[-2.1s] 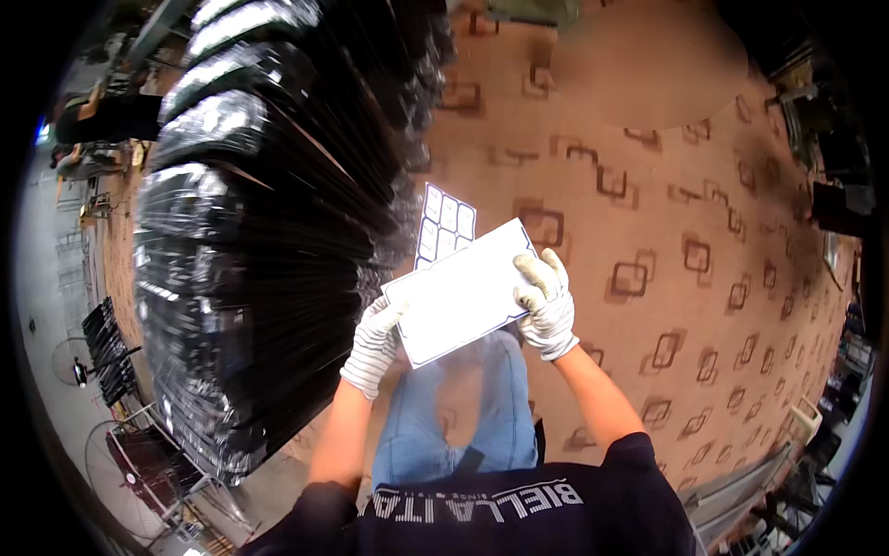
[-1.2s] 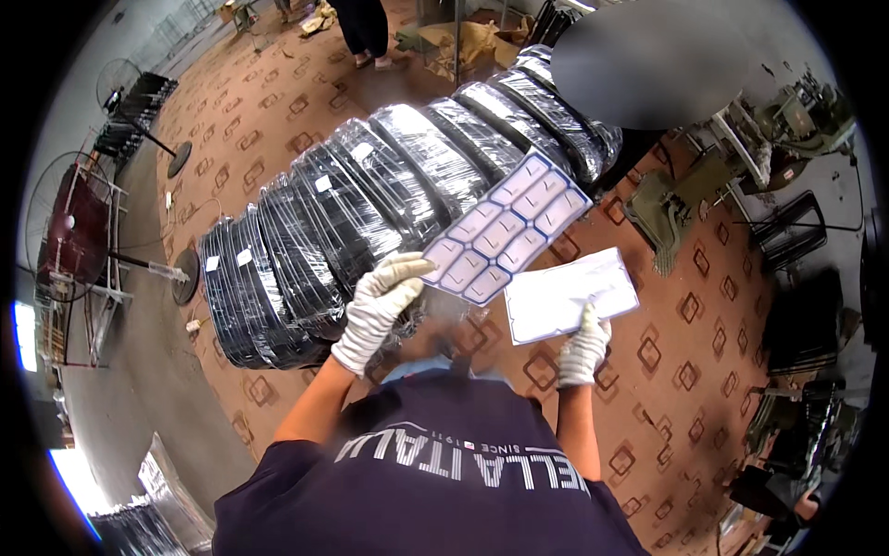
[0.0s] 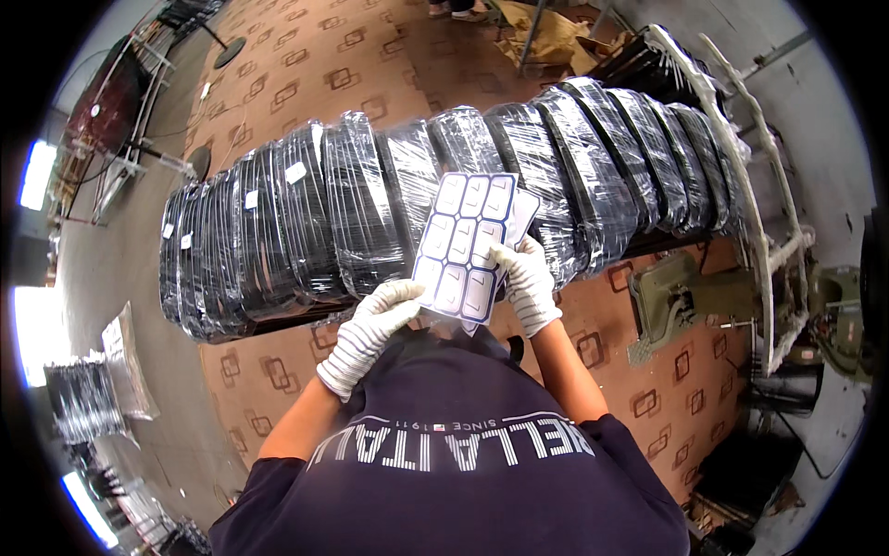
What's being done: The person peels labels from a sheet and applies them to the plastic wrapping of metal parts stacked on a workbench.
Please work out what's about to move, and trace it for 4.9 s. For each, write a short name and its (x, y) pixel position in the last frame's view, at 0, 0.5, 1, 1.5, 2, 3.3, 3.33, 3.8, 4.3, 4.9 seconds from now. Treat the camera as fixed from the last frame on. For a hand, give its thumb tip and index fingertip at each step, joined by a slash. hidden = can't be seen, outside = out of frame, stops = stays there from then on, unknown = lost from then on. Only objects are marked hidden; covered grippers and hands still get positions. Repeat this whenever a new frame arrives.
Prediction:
blue-bordered label sheet marked with 7s: (465, 246) (435, 257) (428, 274) (525, 247) (541, 395) (518, 370) (520, 366) (476, 238) (440, 210) (417, 229)
empty white backing sheet: (517, 222) (458, 206) (533, 219) (597, 234) (515, 420) hidden hidden (533, 192) hidden hidden
left hand: (414, 309)/(419, 289) (415, 243)/(423, 207) (440, 260)/(452, 230) (373, 249)/(375, 214) (278, 266)/(285, 256) (307, 380)/(312, 375) (310, 379)/(316, 374) (329, 257)/(338, 248) (408, 166)/(412, 145) (417, 194)/(420, 175)
right hand: (487, 242)/(489, 232) (452, 239)/(441, 234) (446, 254)/(438, 244) (574, 240)/(568, 232) (575, 400)/(572, 378) (526, 395)/(514, 382) (532, 389)/(519, 380) (514, 222)/(513, 216) (438, 185)/(436, 178) (419, 194)/(414, 184)

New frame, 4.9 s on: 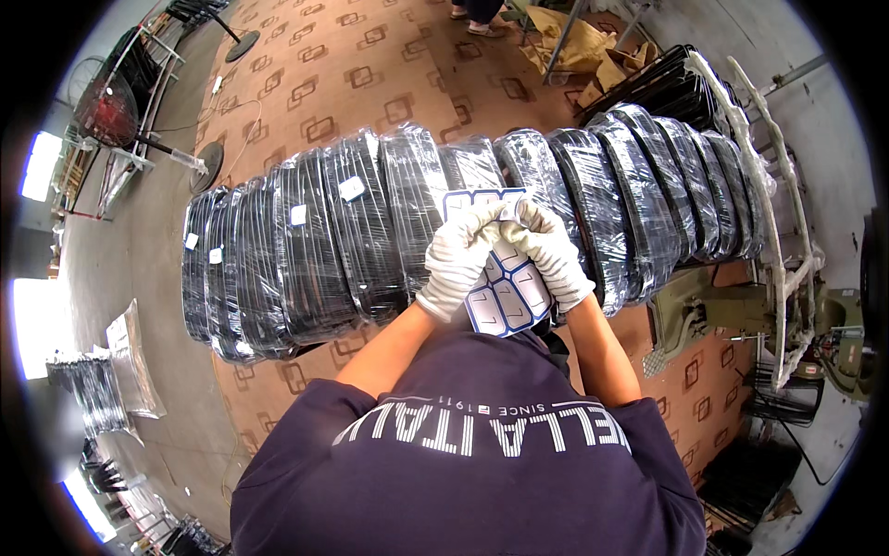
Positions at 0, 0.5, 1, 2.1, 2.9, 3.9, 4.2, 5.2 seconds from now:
blue-bordered label sheet marked with 7s: (497, 264) (529, 239) (544, 232) (541, 231) (541, 229) (570, 224) (572, 226) (585, 236)
empty white backing sheet: hidden hidden hidden hidden hidden hidden (538, 226) (560, 253)
small white label piece: hidden (430, 171) (461, 193) (440, 237) hidden (424, 218) stops
small white label piece: hidden (440, 157) (459, 181) (457, 232) (521, 225) (510, 226) hidden hidden
left hand: (497, 227)/(499, 206) (403, 177)/(405, 170) (460, 226)/(456, 213) (435, 228)/(431, 227) (433, 213)/(396, 170) (510, 269)/(505, 220) (515, 258)/(512, 218) (537, 196)/(536, 149)
right hand: (505, 230)/(497, 217) (537, 207)/(536, 198) (461, 202)/(458, 202) (452, 232)/(458, 220) (530, 228)/(530, 223) (521, 232)/(517, 219) (623, 265)/(619, 244) (589, 277)/(594, 262)

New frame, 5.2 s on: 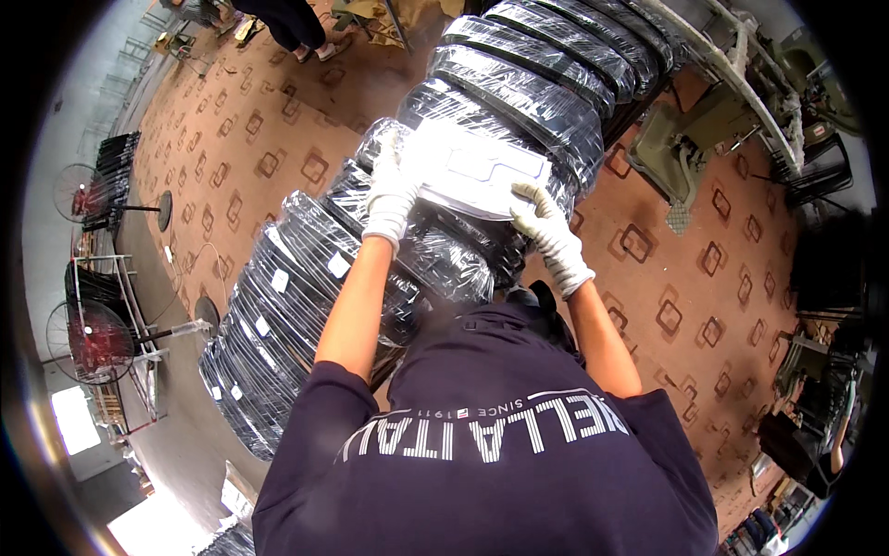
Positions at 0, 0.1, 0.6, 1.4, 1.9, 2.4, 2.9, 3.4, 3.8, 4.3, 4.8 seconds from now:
blue-bordered label sheet marked with 7s: (479, 174) (482, 171) (496, 165) (483, 166) (496, 192) (484, 213) (462, 182) (503, 99) (497, 84) (497, 84) (586, 103)
empty white backing sheet: (475, 203) (473, 203) hidden hidden hidden hidden hidden hidden hidden (508, 138) (560, 101)
small white label piece: hidden hidden hidden hidden hidden hidden (413, 181) (386, 166) (413, 179) (417, 199) (432, 174)
small white label piece: hidden hidden hidden hidden hidden hidden (420, 171) (389, 155) (411, 165) (430, 196) hidden
left hand: (423, 170)/(392, 134) (429, 173)/(404, 137) (430, 158)/(426, 113) (429, 171)/(408, 132) (480, 196)/(476, 169) (475, 206)/(472, 188) (397, 180)/(403, 178) (387, 186)/(377, 179) (439, 211)/(433, 192) (420, 194)/(418, 191) (431, 169)/(420, 164)
right hand: (511, 207)/(512, 188) (517, 210)/(515, 185) (503, 165)/(492, 166) (501, 165)/(490, 165) (490, 198)/(475, 183) (480, 202)/(470, 195) (479, 194)/(465, 187) (468, 102)/(481, 105) (427, 175)/(427, 183) (433, 198)/(444, 189) (556, 108)/(553, 103)

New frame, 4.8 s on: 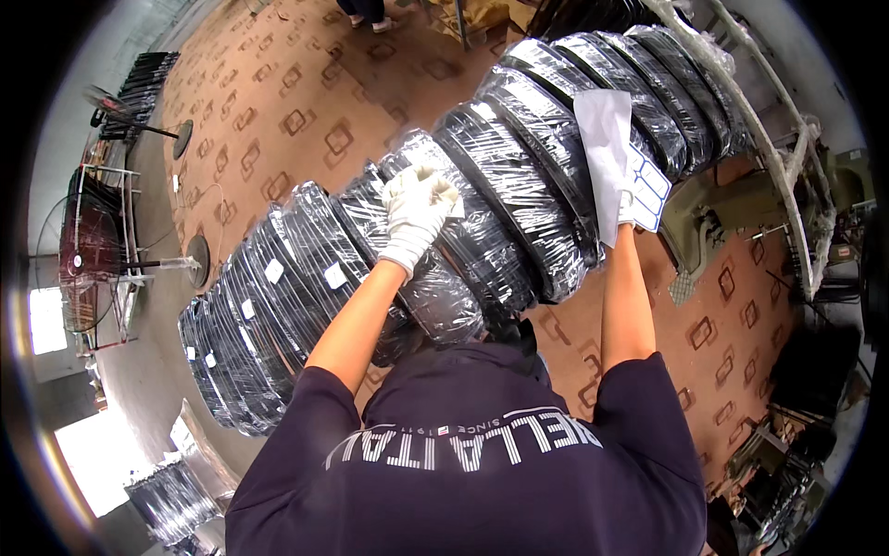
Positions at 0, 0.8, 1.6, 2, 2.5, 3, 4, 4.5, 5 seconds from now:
blue-bordered label sheet marked with 7s: (632, 181) (630, 172) (631, 165) (626, 165) (629, 191) (613, 191) (623, 189) (663, 174) (673, 161)
empty white backing sheet: (604, 160) (591, 144) (570, 194) (578, 193) (595, 203) (610, 213) (611, 211) (598, 221) (568, 189)
small white label piece: hidden hidden hidden (576, 153) (513, 164) (504, 164) stops
left hand: (453, 199)/(444, 190) (589, 236)/(622, 203) (548, 163)/(571, 131) (545, 168)/(568, 139) (611, 189)/(604, 170) (606, 191)/(588, 157) (610, 203)/(604, 165) (583, 207)/(583, 177) (543, 194)/(537, 152)
right hand: (598, 166)/(596, 159) (584, 155)/(583, 144) (570, 159)/(571, 148) (588, 172)/(590, 168) (519, 157)/(522, 151) (505, 159)/(519, 144) (476, 198)/(495, 148) (645, 177)/(632, 156) (616, 194)/(620, 128)

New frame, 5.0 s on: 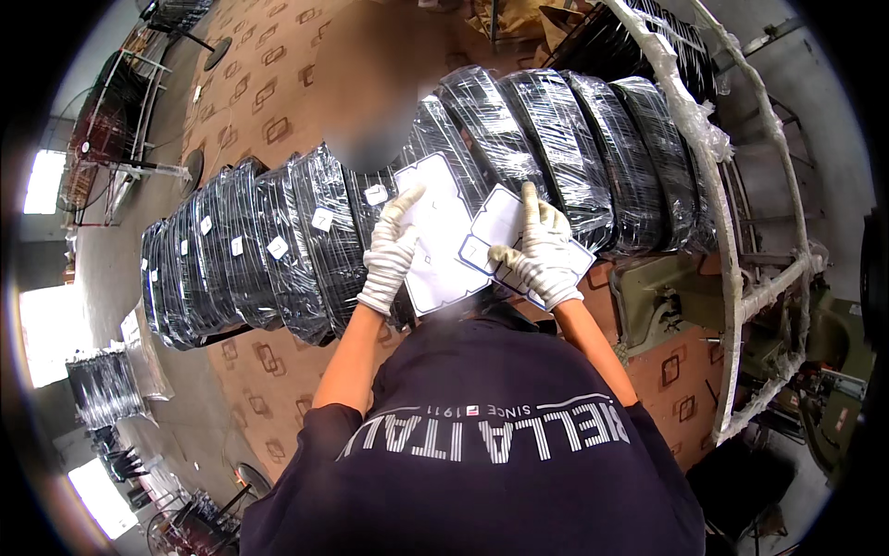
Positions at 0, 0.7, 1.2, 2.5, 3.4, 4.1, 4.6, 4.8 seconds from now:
blue-bordered label sheet marked with 7s: (528, 246) (528, 244) (495, 240) (482, 263) (486, 292) (498, 298) (499, 329) (510, 323)
empty white backing sheet: (440, 234) (496, 261) hidden hidden hidden hidden hidden hidden
small white label piece: hidden hidden hidden (456, 203) (434, 225) (438, 245) hidden hidden
small white label piece: hidden hidden hidden (459, 178) (449, 232) (450, 246) (475, 261) (498, 256)
left hand: (412, 231)/(419, 190) (524, 236)/(530, 208) (480, 216)/(471, 175) (450, 205)/(451, 203) (428, 212)/(425, 208) (438, 245)/(435, 238) (436, 183)/(431, 172) (455, 212)/(453, 195)
right hand: (498, 254)/(533, 186) (514, 200)/(507, 190) (519, 200)/(532, 198) (493, 239)/(499, 199) (453, 244)/(463, 234) (442, 256)/(454, 252) (480, 267)/(481, 257) (501, 261)/(500, 256)

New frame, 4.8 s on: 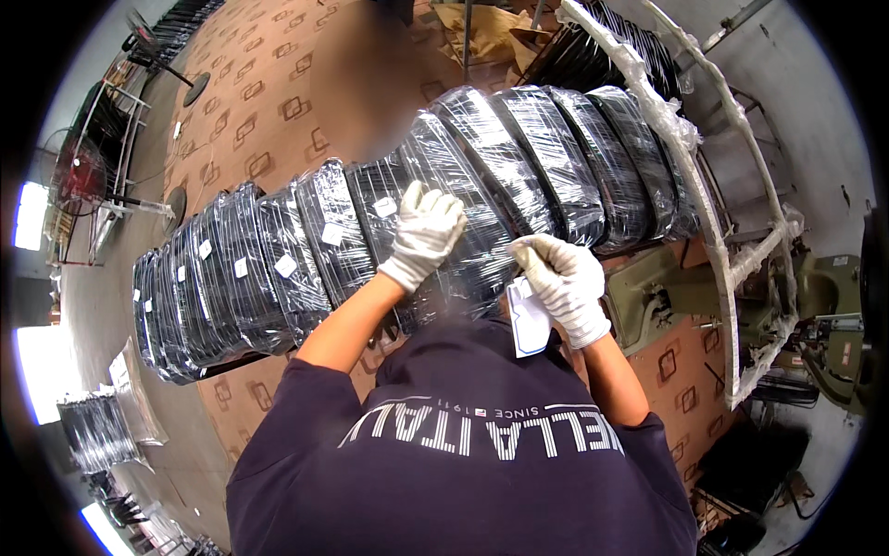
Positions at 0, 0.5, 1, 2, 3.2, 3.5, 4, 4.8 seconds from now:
blue-bordered label sheet marked with 7s: (532, 309) (548, 285) (562, 279) (615, 299) (539, 219) (541, 206) (533, 207) (527, 221)
empty white backing sheet: hidden hidden hidden hidden (519, 283) (530, 295) (521, 289) (522, 304)
small white label piece: (514, 247) (537, 228) (534, 226) (509, 175) hidden hidden hidden hidden
left hand: (462, 218)/(459, 203) (486, 255)/(471, 208) (531, 222)/(546, 248) (516, 184)/(495, 165) (534, 197)/(531, 185) (519, 167)/(507, 130) (544, 222)/(555, 189) (529, 236)/(539, 211)
right hand: (519, 250)/(515, 248) (540, 226)/(534, 226) (544, 251)/(542, 215) (595, 250)/(607, 215) (556, 222)/(570, 183) (569, 214)/(567, 205) (554, 229)/(556, 201) (537, 241)/(548, 223)

